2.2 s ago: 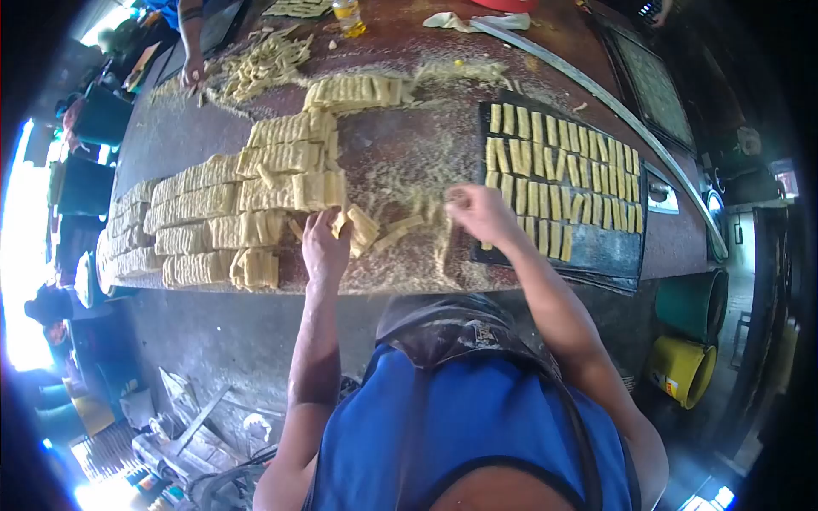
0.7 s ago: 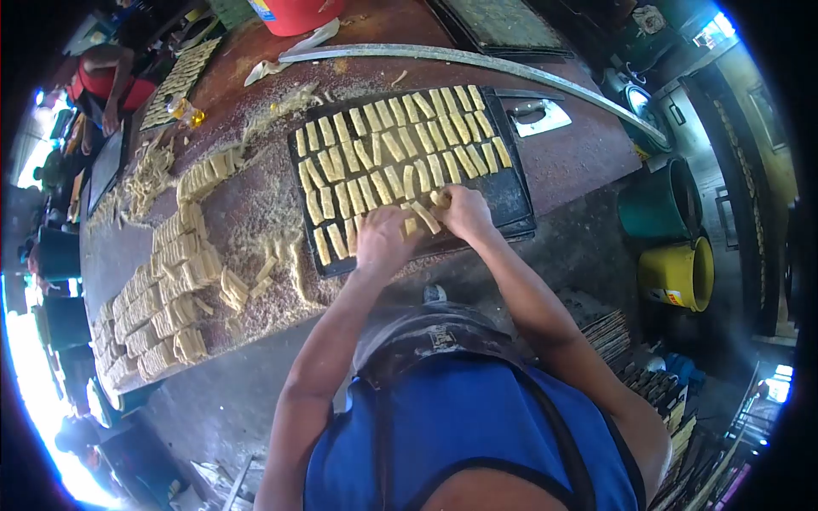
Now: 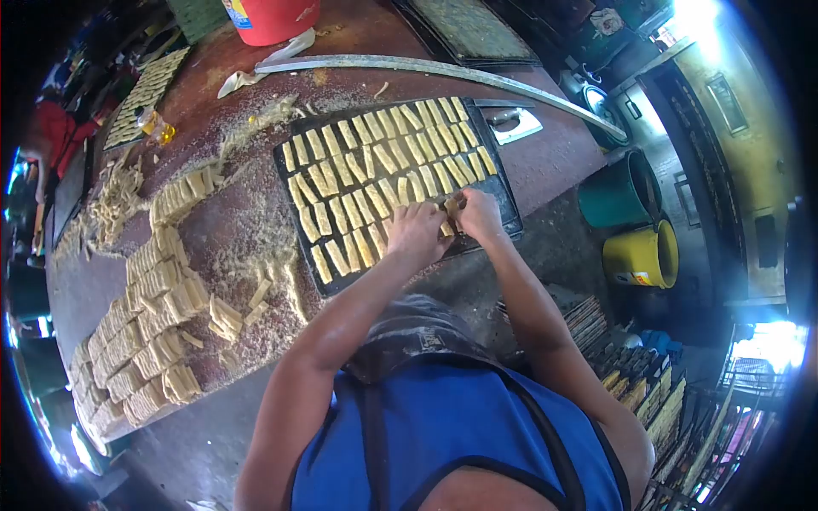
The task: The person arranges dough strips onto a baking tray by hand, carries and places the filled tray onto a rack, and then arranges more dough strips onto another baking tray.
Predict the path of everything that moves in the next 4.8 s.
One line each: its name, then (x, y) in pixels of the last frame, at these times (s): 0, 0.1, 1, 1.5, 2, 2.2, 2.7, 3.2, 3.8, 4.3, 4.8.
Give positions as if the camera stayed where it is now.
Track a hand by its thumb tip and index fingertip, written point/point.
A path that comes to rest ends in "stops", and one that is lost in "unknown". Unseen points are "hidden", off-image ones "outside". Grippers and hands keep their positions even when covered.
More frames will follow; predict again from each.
small bunch of dough strips: (446, 220) (447, 219) (430, 223) (430, 223) (430, 223) (430, 223) hidden hidden hidden hidden hidden
pale dough strip: (259, 294) (259, 294) (259, 294) (257, 298) (276, 287) (285, 282) (476, 205) (481, 205) hidden hidden hidden
pale dough strip: hidden hidden hidden (210, 308) (194, 281) (239, 252) (361, 231) (472, 217) (304, 250) hidden hidden
left hand: (448, 242)/(441, 218) (446, 241)/(440, 217) (363, 238)/(346, 220) (215, 311)/(206, 310) (197, 285)/(193, 277) (235, 248)/(235, 240) (478, 204)/(474, 192) (477, 226)/(472, 213) (299, 252)/(298, 251) (133, 245)/(137, 243) (220, 330)/(208, 324)
right hand: (455, 207)/(458, 200) (452, 204)/(454, 198) (421, 196)/(419, 187) (259, 294)/(256, 287) (268, 307)/(261, 307) (300, 280)/(292, 277) (476, 202)/(479, 196) (490, 200)/(494, 192) (482, 200)/(483, 193) (269, 258)/(271, 244) (220, 319)/(226, 303)

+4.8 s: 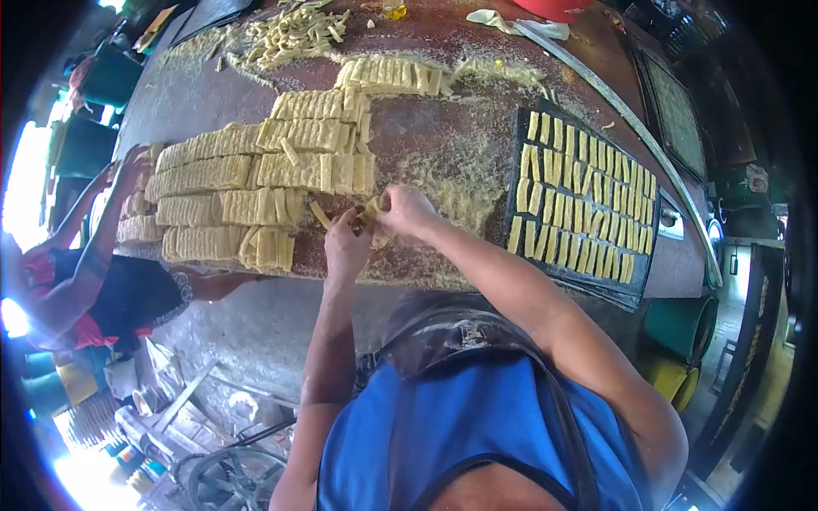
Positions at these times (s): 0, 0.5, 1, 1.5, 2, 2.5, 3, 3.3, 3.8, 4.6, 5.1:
dark baking tray with rows of dough strips: (585, 204) (585, 204) (585, 204) (585, 204) (585, 204) (589, 214) (616, 240) (634, 322) outside outside outside
pale dough strip: (376, 207) (520, 197) (625, 265) (634, 258) (647, 299) (638, 280) (633, 332) (589, 436) outside outside outside
left hand: (371, 226)/(356, 212) (371, 224)/(361, 214) (604, 229)/(592, 214) (643, 279)/(646, 267) (516, 194)/(505, 180) (519, 203)/(510, 206) (539, 183)/(527, 186) (585, 206)/(583, 187) (665, 389)/(659, 391) outside outside
right hand: (377, 217)/(390, 205) (558, 219)/(548, 205) (643, 273)/(645, 267) (652, 272)/(651, 271) (660, 292)/(656, 292) (649, 283)/(647, 283) (653, 336)/(646, 329) (617, 450)/(616, 438) outside outside outside

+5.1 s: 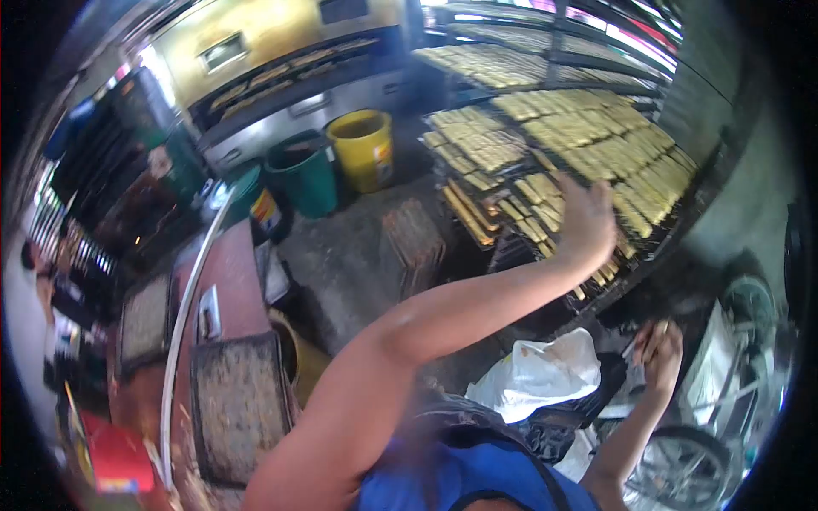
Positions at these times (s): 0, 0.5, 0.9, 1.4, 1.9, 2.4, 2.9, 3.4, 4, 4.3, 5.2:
dark baking tray with rows of dough strips: (601, 147) (633, 132) hidden hidden hidden hidden hidden hidden hidden hidden hidden
stained metal baking tray: (239, 406) (239, 406) (239, 406) (239, 406) (239, 406) (252, 418) (271, 437) stops
pale dough strip: (660, 331) (521, 332) (427, 326) (243, 455) (226, 476) (251, 508) stops
pale dough strip: hidden hidden hidden hidden hidden hidden hidden outside (245, 498) stops
pale dough strip: hidden hidden hidden hidden hidden hidden hidden hidden outside outside (279, 509)
left hand: (602, 179)/(559, 175) (619, 176)/(616, 169) (302, 379)/(296, 370) outside (313, 498)/(310, 500) (299, 489)/(303, 493) outside outside outside outside outside
right hand: (667, 323)/(650, 331) (549, 350)/(551, 346) (427, 337)/(425, 329) (241, 458)/(233, 455) (221, 473)/(217, 471) (229, 339)/(236, 330) (222, 412)/(211, 405) outside (245, 503)/(233, 497) (243, 501)/(235, 497) outside/(270, 509)

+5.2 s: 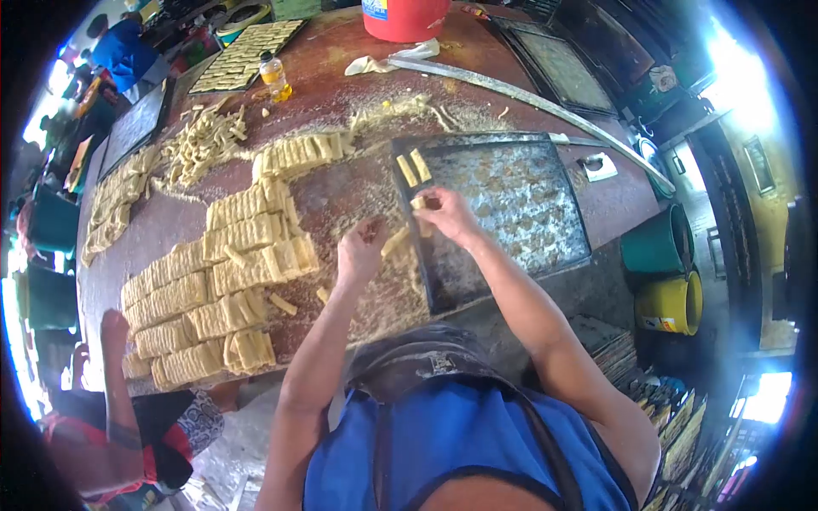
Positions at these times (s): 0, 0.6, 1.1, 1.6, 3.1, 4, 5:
pale dough strip: (394, 241) (435, 166) stops
pale dough strip: (422, 215) (464, 164) (448, 162) stops
pale dough strip: hidden hidden hidden hidden (468, 148) (464, 152) (458, 162)
left hand: (387, 229)/(379, 222) (439, 181)/(433, 160) (437, 174)/(428, 156) (326, 265)/(319, 254) (476, 168)/(466, 156) (443, 155)/(431, 152) (267, 224)/(265, 219)
right hand: (415, 214)/(417, 199) (465, 158)/(461, 154) (447, 152)/(448, 148) (395, 240)/(394, 239) (471, 147)/(473, 142) (463, 148)/(464, 147) (496, 168)/(496, 166)

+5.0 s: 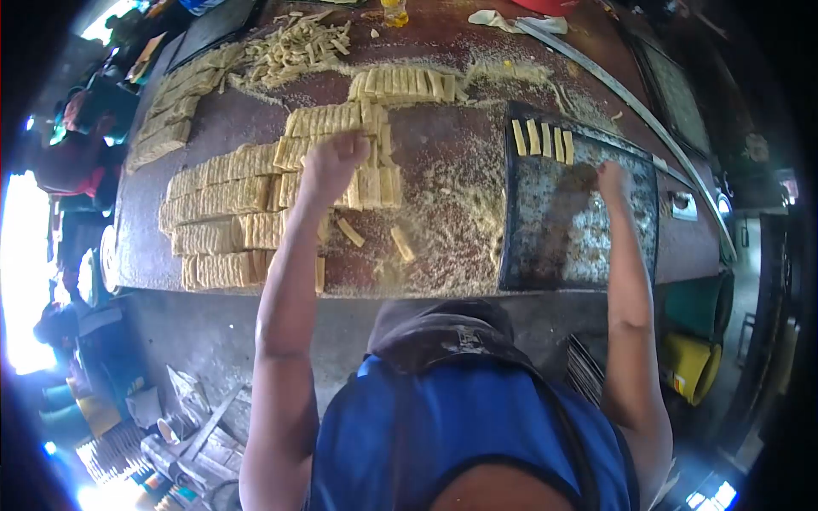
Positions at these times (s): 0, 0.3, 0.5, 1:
pale dough strip: (401, 243) (401, 243) (402, 239) (577, 153)
left hand: (365, 146)/(361, 140) (360, 222)/(353, 207) (359, 225)/(352, 212) (363, 241)/(357, 228)
right hand: (600, 168)/(599, 166) (401, 242)/(414, 238) (406, 242)/(409, 234) (576, 149)/(582, 149)

